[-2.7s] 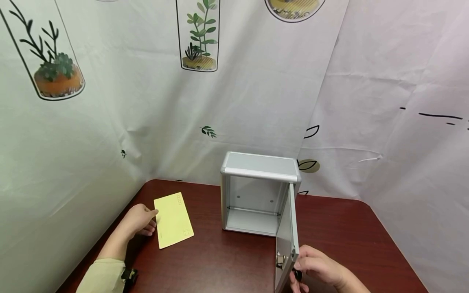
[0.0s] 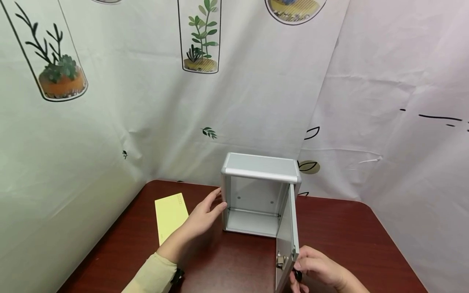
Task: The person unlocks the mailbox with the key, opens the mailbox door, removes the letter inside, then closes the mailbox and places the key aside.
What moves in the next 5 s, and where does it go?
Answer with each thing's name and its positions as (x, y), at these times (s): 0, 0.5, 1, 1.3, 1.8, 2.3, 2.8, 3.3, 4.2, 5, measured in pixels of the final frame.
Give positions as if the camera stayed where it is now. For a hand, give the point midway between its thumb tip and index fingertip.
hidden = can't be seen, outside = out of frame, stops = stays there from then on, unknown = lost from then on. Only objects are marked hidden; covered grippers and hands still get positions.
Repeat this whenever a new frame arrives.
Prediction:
silver mailbox door with red characters: (287, 238) (286, 238) (280, 237) (274, 234) (265, 228) (258, 220) (256, 214) (256, 209) (256, 205) (259, 204)
keys with black heads: (297, 273) (296, 273) (284, 269) (274, 266) (257, 255) (245, 243) (240, 234) (237, 225) (236, 220) (237, 219)
right hand: (296, 281) (294, 278) (281, 274) (270, 270) (250, 259) (237, 245) (230, 233) (227, 223) (227, 217) (227, 216)

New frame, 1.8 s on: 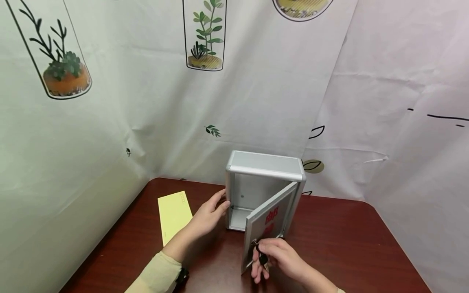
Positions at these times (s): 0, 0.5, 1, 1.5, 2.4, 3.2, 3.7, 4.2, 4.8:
silver mailbox door with red characters: (270, 228) (263, 219) (260, 214) (260, 209) (260, 204) stops
keys with black heads: (262, 255) (249, 242) (244, 233) (241, 224) (240, 219) (241, 218) (242, 216) (242, 212) (244, 212)
right hand: (255, 259) (241, 244) (234, 232) (231, 222) (230, 217) (231, 215) stops

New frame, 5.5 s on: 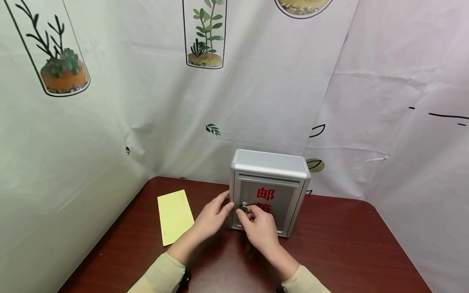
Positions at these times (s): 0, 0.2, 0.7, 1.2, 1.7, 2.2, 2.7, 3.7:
keys with black heads: (245, 211) (245, 210) (243, 215) (241, 217) (248, 228) (264, 244) (272, 260) hidden
right hand: (235, 215) (236, 214) (235, 220) (229, 222) (238, 226) (254, 244) (262, 260) (262, 258)

